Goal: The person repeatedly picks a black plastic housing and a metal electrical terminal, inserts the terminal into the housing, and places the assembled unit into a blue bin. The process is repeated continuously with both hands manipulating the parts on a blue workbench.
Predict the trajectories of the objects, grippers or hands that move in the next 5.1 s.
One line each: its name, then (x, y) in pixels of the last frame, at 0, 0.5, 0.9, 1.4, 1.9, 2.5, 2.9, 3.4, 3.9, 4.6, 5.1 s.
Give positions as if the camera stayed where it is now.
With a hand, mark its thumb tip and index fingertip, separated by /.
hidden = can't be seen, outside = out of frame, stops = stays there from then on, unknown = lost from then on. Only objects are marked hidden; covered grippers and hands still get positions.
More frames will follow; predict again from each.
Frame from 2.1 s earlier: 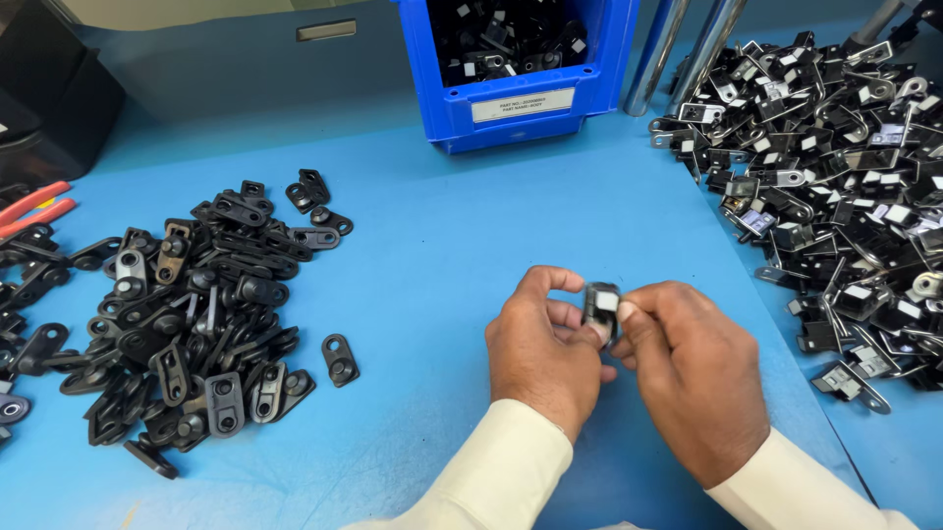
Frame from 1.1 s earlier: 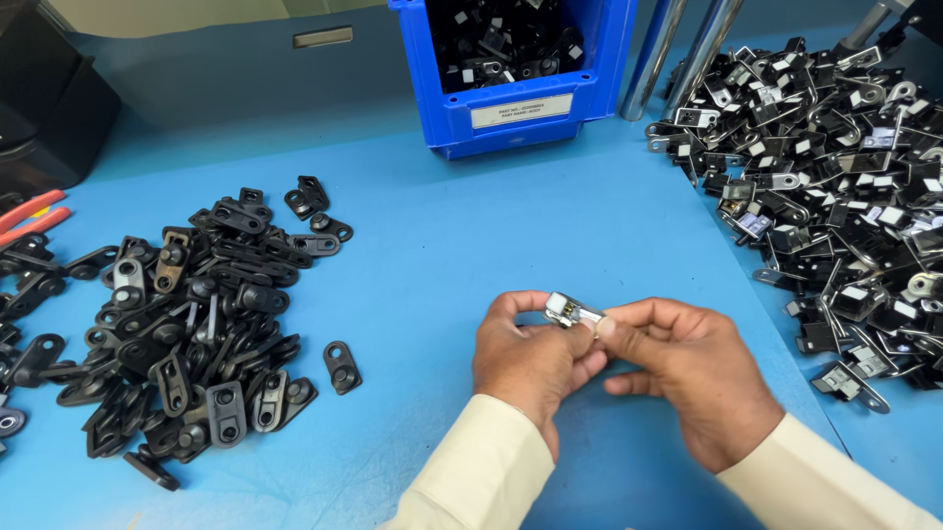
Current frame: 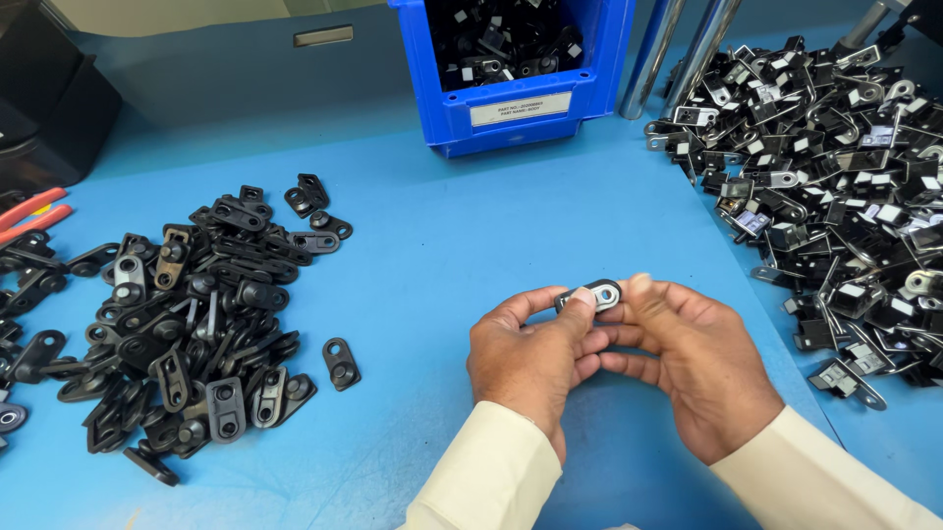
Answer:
black oval plastic housing: (588, 297) (574, 290) (577, 296) (563, 299) (567, 297) (568, 302) (598, 309) (599, 314) (589, 317) hidden hidden
metal terminal with white tip: (595, 299) (583, 296) (586, 297) (573, 301) (574, 298) (575, 302) (599, 309) (602, 314) (599, 311) hidden hidden
left hand: (586, 288)/(574, 298) (576, 286)/(546, 278) (573, 292)/(558, 295) (559, 293)/(543, 297) (573, 294)/(553, 299) (572, 299)/(550, 303) (573, 298)/(574, 315) (579, 312)/(572, 319) (578, 332)/(576, 316) (468, 344)/(465, 330) (538, 364)/(553, 314)
right hand: (636, 288)/(610, 308) (607, 297)/(594, 302) (596, 299)/(589, 308) (599, 309)/(609, 286) (626, 297)/(614, 289) (614, 317)/(595, 309) (622, 290)/(611, 292) (626, 321)/(609, 303) (631, 307)/(616, 305) (760, 238)/(758, 224) (867, 375)/(867, 353)

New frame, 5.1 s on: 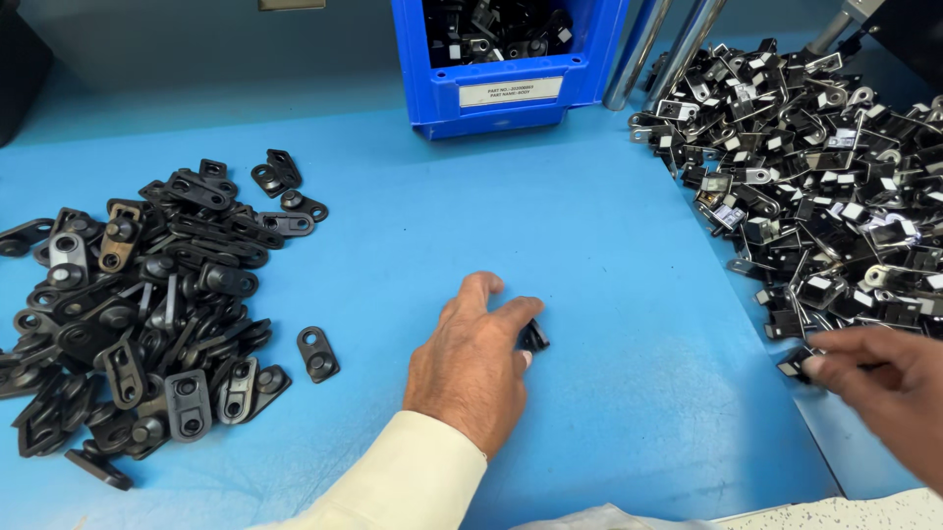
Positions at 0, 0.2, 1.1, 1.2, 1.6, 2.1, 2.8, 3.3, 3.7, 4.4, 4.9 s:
black oval plastic housing: (532, 336) (532, 333) (561, 330) (566, 332) (557, 324) (559, 329) (585, 337) (571, 341) (568, 337) (566, 315) (570, 321)
metal terminal with white tip: (804, 364) (814, 348) (740, 314) (663, 316) (595, 313) (603, 333) (614, 332) (596, 338) (592, 351) (585, 321) (582, 330)
left hand: (520, 353)/(536, 303) (518, 339)/(522, 328) (552, 335)/(565, 308) (557, 342)/(574, 313) (548, 311)/(544, 308) (543, 313)/(549, 298) (601, 343)/(581, 332) (561, 347)/(553, 350) (550, 338)/(554, 344) (577, 338)/(559, 322) (562, 344)/(557, 322)
right hand: (816, 363)/(817, 342) (766, 357)/(770, 335) (757, 331)/(765, 303) (686, 328)/(682, 303) (613, 316)/(605, 290) (596, 349)/(601, 310) (614, 347)/(613, 312) (586, 347)/(596, 314) (589, 368)/(575, 326) (601, 315)/(592, 314) (595, 311)/(589, 311)

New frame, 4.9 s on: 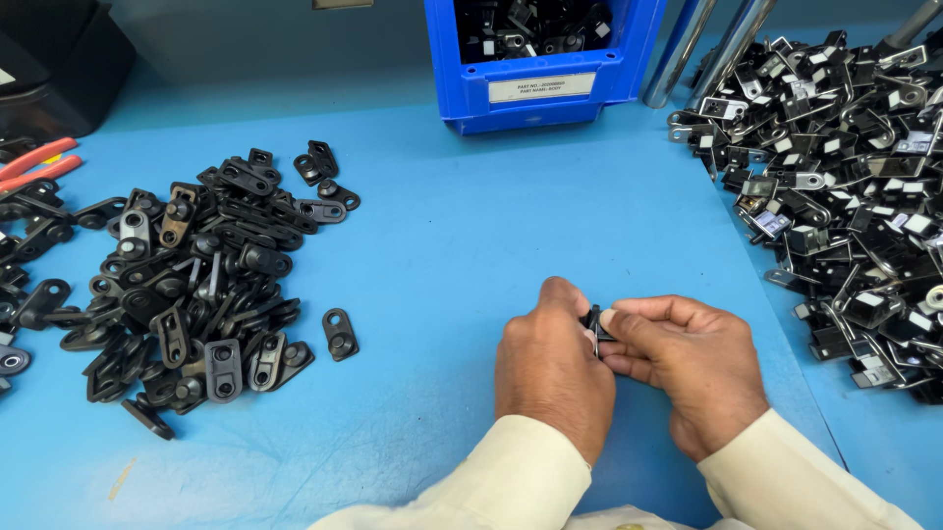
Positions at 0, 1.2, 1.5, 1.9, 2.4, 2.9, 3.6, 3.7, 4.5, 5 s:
black oval plastic housing: (591, 322) (601, 316) (590, 315) (575, 306) (570, 300) (584, 303) (572, 297) (581, 300) (566, 291) (590, 303)
metal terminal with white tip: (597, 331) (601, 315) (590, 312) (573, 306) (564, 302) (591, 305) (581, 299) (584, 303) (567, 291) (595, 300)
left hand: (581, 345)/(578, 322) (586, 327)/(581, 280) (583, 327)/(579, 291) (572, 321)/(564, 298) (572, 311)/(547, 289) (574, 288)/(575, 290) (563, 287)/(559, 283) (564, 289)/(567, 293) (547, 282)/(550, 292) (541, 274)/(551, 287)
right hand: (619, 314)/(613, 314) (623, 326)/(625, 319) (613, 340)/(600, 342) (601, 336)/(598, 319) (599, 325)/(589, 325) (640, 293)/(621, 310) (615, 299)/(593, 308) (608, 298)/(593, 320) (613, 295)/(596, 310) (627, 297)/(612, 298)

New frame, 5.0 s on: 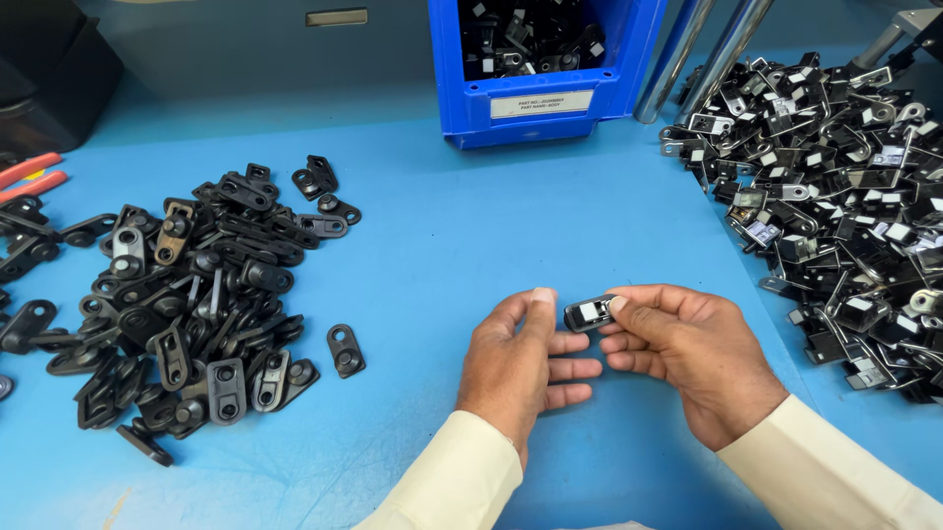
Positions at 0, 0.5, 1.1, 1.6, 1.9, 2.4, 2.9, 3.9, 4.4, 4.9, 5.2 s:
black oval plastic housing: (345, 350) (345, 350) (426, 329) (497, 310) (506, 336) (538, 328) (554, 343) (548, 340) (595, 349) stops
metal terminal with white tip: hidden hidden hidden hidden (727, 349) (728, 337) (657, 316) (622, 319) (613, 344) (608, 364) (612, 335)
left hand: (544, 286)/(552, 298) (581, 324)/(567, 318) (369, 343)/(350, 331) (490, 321)/(489, 271) (496, 354)/(495, 328) (515, 319)/(532, 332) (526, 341)/(543, 314) (527, 329)/(517, 321) (570, 330)/(567, 340) (576, 352)/(569, 350) (590, 360)/(585, 349)
right hand: (626, 306)/(610, 308) (615, 315)/(599, 318) (673, 248)/(665, 238) (794, 305)/(805, 283) (761, 295)/(760, 271) (703, 368)/(708, 330) (675, 335)/(683, 321) (623, 331)/(620, 299) (617, 362)/(624, 324) (606, 376)/(599, 345) (609, 347)/(609, 326)

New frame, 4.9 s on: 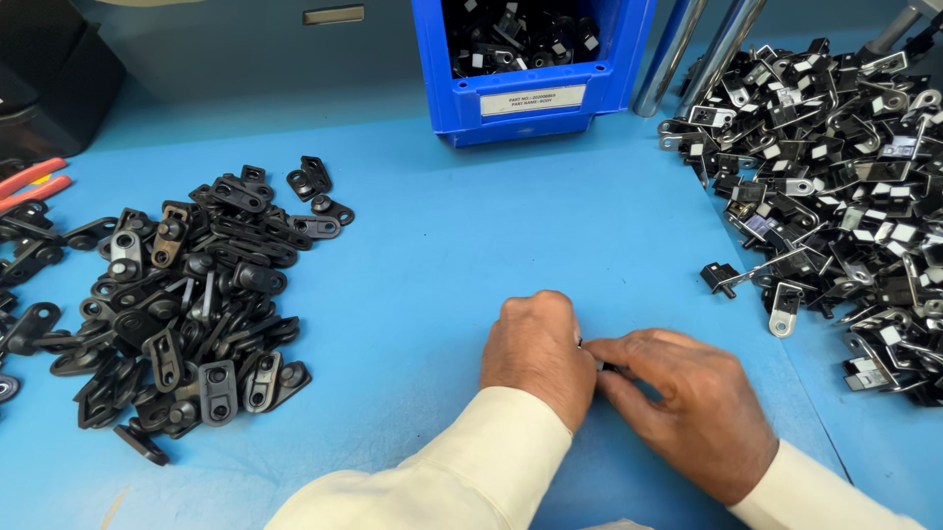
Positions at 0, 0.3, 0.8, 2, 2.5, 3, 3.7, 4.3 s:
black oval plastic housing: (587, 344) (587, 342) (587, 339) (583, 342) (569, 324) (569, 335) (586, 342) (580, 354)
metal terminal with white tip: (604, 364) (609, 334) (599, 339) (584, 340) (579, 329) (573, 331) (588, 340) (583, 352)
left hand: (572, 352)/(565, 349) (586, 359)/(581, 349) (593, 344)/(571, 322) (568, 353)/(543, 326) (577, 347)/(556, 322) (564, 348)/(536, 310) (583, 356)/(586, 311) (566, 363)/(574, 326)
right hand: (602, 375)/(596, 344) (606, 346)/(607, 324) (617, 327)/(606, 326) (581, 333)/(583, 306) (594, 314)/(588, 316) (597, 314)/(592, 303) (603, 329)/(601, 351) (604, 335)/(600, 350)

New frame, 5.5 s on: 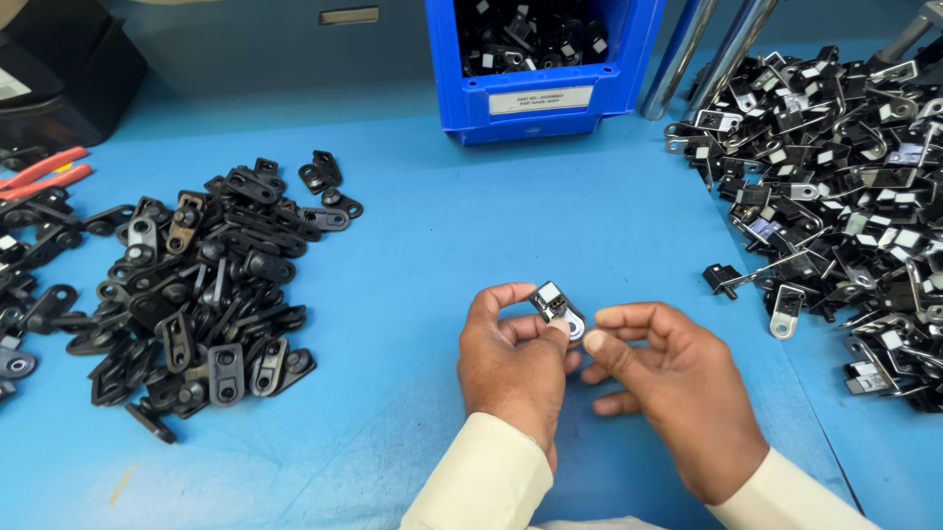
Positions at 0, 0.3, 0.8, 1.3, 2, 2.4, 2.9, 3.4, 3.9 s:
black oval plastic housing: (557, 311) (567, 312) (564, 323) (569, 327) (564, 312) (585, 313) (602, 316) (595, 306) (611, 327)
metal terminal with white tip: (557, 311) (570, 311) (564, 325) (573, 331) (571, 317) (588, 315) (602, 316) (597, 305) (620, 326)
left hand: (563, 322)/(540, 297) (566, 325)/(549, 297) (587, 327)/(559, 293) (562, 303)/(565, 311) (574, 301)/(554, 292) (569, 305)/(571, 316) (595, 314)/(593, 326) (584, 301)/(587, 318) (643, 346)/(600, 295)
right hand: (593, 340)/(586, 332) (596, 328)/(587, 336) (607, 326)/(598, 331) (602, 341)/(600, 318) (604, 306)/(583, 322) (604, 311)/(597, 332) (617, 312)/(608, 333) (647, 307)/(624, 325) (647, 305)/(624, 302)

